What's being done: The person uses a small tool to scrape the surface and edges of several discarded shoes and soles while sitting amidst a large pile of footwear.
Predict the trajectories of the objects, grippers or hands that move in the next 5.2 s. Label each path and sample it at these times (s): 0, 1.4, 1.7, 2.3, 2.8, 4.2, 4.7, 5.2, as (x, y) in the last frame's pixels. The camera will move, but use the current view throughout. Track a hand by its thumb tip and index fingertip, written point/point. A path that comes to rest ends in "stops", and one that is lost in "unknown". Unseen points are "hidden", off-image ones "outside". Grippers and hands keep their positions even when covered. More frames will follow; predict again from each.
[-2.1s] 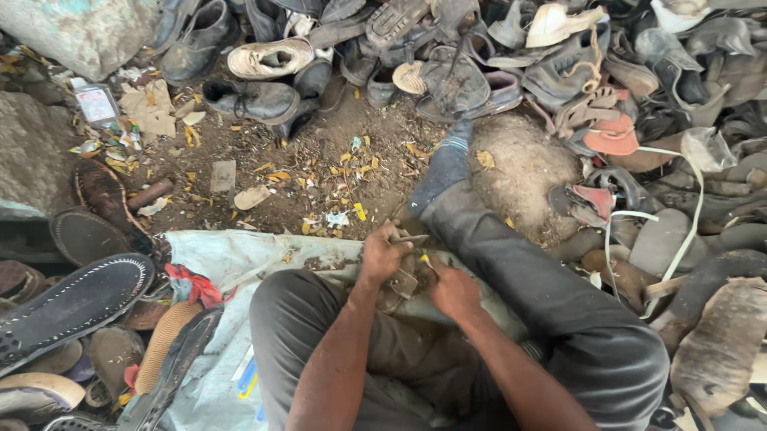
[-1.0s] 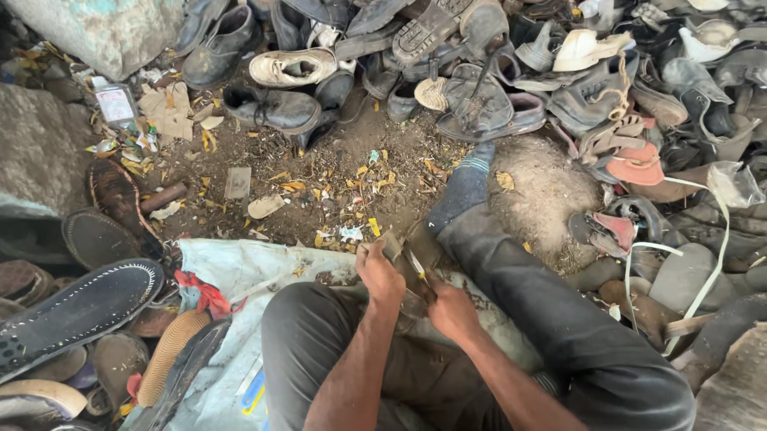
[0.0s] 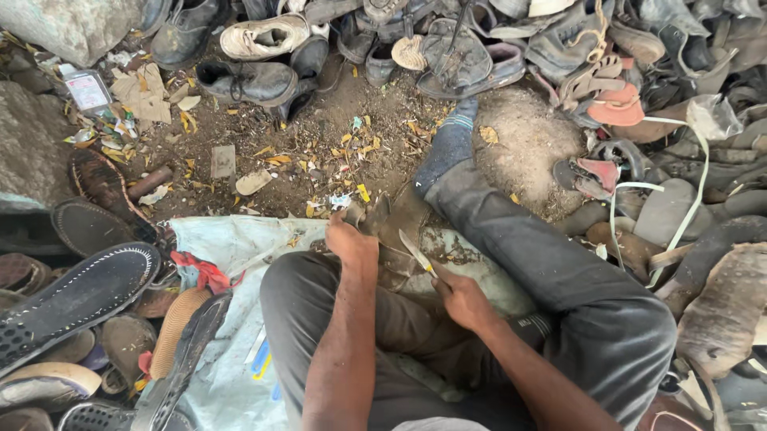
knife with yellow band: (425, 265) hidden hidden (402, 295) (421, 283) (455, 209) (403, 156) (453, 146)
worn brown shoe sole: (403, 233) (404, 221) (402, 225) (398, 237) (398, 237) (394, 216) (387, 199) (402, 205)
olive-brown shoe upper piece: (369, 220) (368, 224) (371, 233) (276, 194) outside hidden hidden hidden
left hand: (351, 212)/(348, 211) (326, 203)/(330, 201) (330, 200)/(331, 200) (258, 197)/(262, 203) outside (392, 243)/(391, 232) (391, 212)/(377, 215) (397, 204)/(395, 196)
right hand: (435, 284)/(432, 262) (408, 256)/(408, 256) (413, 278)/(411, 278) (407, 309)/(404, 286) (431, 303)/(432, 278) (442, 232)/(444, 233) (398, 177)/(397, 189) (439, 166)/(439, 157)

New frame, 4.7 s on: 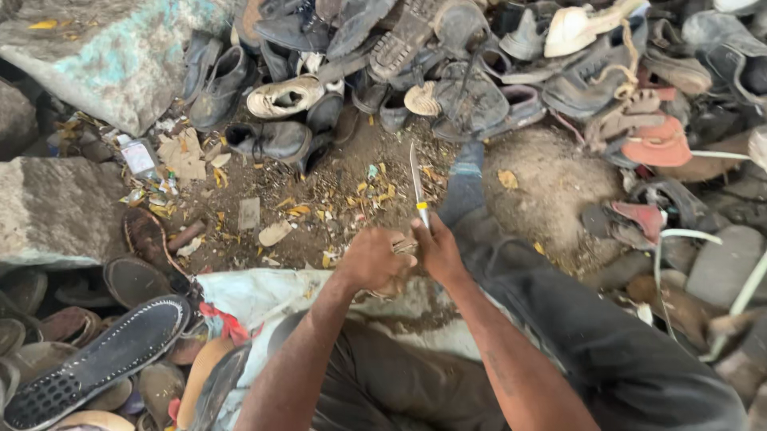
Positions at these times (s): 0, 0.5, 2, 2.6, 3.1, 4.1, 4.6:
knife with yellow band: (421, 202) (473, 190) (464, 307) (450, 253) (451, 277) (446, 281) (448, 292)
worn brown shoe sole: (400, 251) (416, 256) (411, 248) stops
left hand: (406, 263)/(393, 265) (413, 254)/(411, 245) (396, 229)/(391, 231) (396, 234)/(390, 236) (393, 233)/(390, 237) (390, 226)/(389, 232) (395, 228)/(393, 228)
right hand: (415, 224)/(416, 235) (457, 212)/(459, 201) (472, 333)/(477, 300) (451, 280)/(459, 255) (455, 302)/(462, 272) (446, 312)/(453, 285) (448, 318)/(458, 289)

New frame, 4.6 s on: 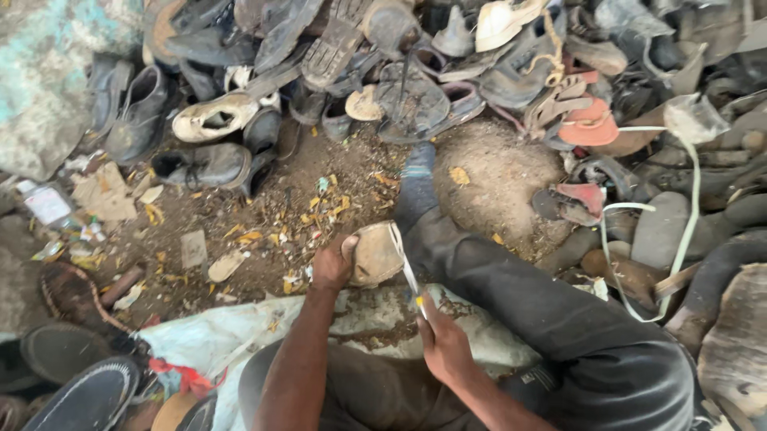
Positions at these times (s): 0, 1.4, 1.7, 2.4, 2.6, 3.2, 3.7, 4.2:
knife with yellow band: (417, 295) (443, 268) (444, 268) (448, 293) (453, 296) (432, 301) (414, 301) (411, 296)
worn brown shoe sole: (375, 254) (362, 265) (359, 255) (371, 250) (374, 244) (372, 257) (379, 279) (377, 280)
left hand: (354, 237)/(352, 237) (364, 274)/(357, 240) (355, 284)/(344, 244) (391, 268)/(358, 238) (394, 267)/(366, 237) (387, 269)/(371, 251) (370, 279)/(371, 269) (371, 278)/(371, 273)
right hand: (421, 320)/(426, 290) (444, 292)/(450, 269) (446, 293)/(450, 269) (451, 319)/(451, 296) (456, 324)/(455, 297) (433, 327)/(434, 302) (420, 320)/(422, 297) (415, 313)/(413, 292)

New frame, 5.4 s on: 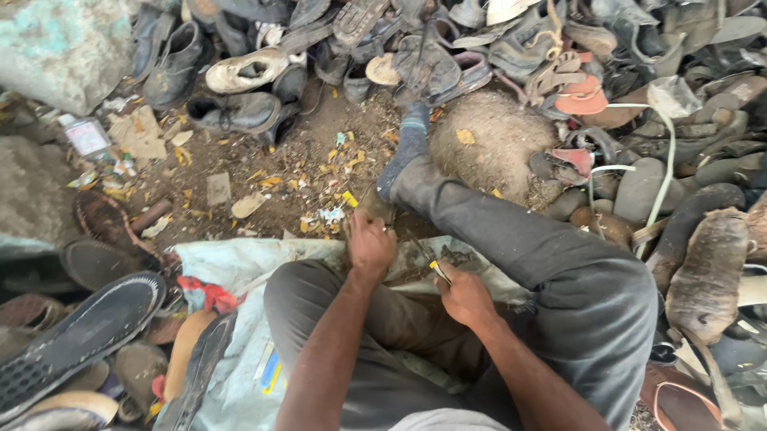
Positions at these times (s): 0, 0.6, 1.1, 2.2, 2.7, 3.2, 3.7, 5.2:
knife with yellow band: (433, 263) (447, 268) (444, 261) (428, 226) (426, 245) (422, 240) (421, 243) (423, 253)
worn brown shoe sole: (376, 219) (370, 217) (384, 209) (390, 226) stops
left hand: (393, 232)/(376, 220) (387, 223)/(381, 236) (400, 206)/(392, 215) (390, 214)/(387, 226) (389, 214)/(390, 214) (388, 218)/(391, 233) (389, 217)/(392, 229) (380, 215)/(383, 224)
right hand: (438, 278)/(440, 260) (458, 287)/(455, 272) (447, 276)/(450, 267) (436, 245)/(435, 239) (437, 261)/(436, 248) (429, 255)/(429, 241) (432, 260)/(430, 244) (427, 272)/(429, 253)

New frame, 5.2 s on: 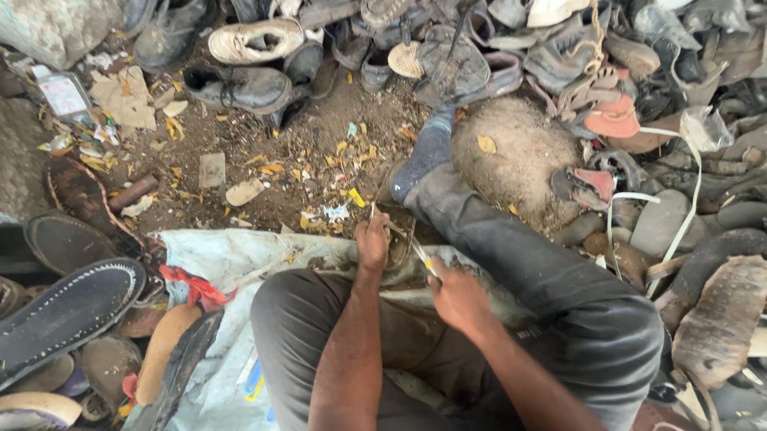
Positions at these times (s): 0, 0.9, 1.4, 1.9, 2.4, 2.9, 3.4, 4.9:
knife with yellow band: (427, 261) (421, 268) (422, 275) (420, 300) (417, 297) (458, 309) (447, 280) (435, 259)
worn brown shoe sole: (395, 232) (392, 234) (393, 230) (392, 230) (388, 221) (388, 209) (386, 195) (393, 207)
left hand: (384, 214)/(386, 224) (372, 213)/(376, 223) (375, 213)/(379, 220) (374, 211)/(377, 220) (408, 237)/(384, 239) (404, 225)/(394, 229) (404, 211)/(400, 225) (406, 223)/(410, 231)
right hand: (430, 282)/(433, 262) (424, 282)/(426, 270) (432, 298)/(432, 272) (433, 335)/(435, 293) (433, 334)/(432, 293) (457, 334)/(465, 305) (449, 303)/(451, 281) (439, 280)/(440, 268)

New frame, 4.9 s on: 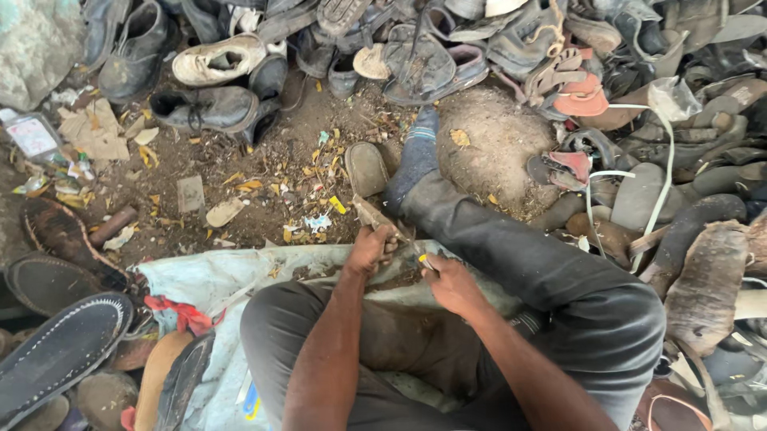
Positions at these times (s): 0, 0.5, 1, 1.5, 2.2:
knife with yellow band: (422, 256) (418, 267) (420, 265) (423, 268) (405, 278)
left hand: (390, 224)/(395, 231) (389, 225)/(390, 233) (387, 225)/(387, 237) (385, 227)/(384, 238) (365, 227)/(346, 220)
right hand: (427, 277)/(427, 265) (419, 283)/(420, 269) (419, 281)/(427, 258) (423, 284)/(425, 267) (420, 306)/(417, 273)

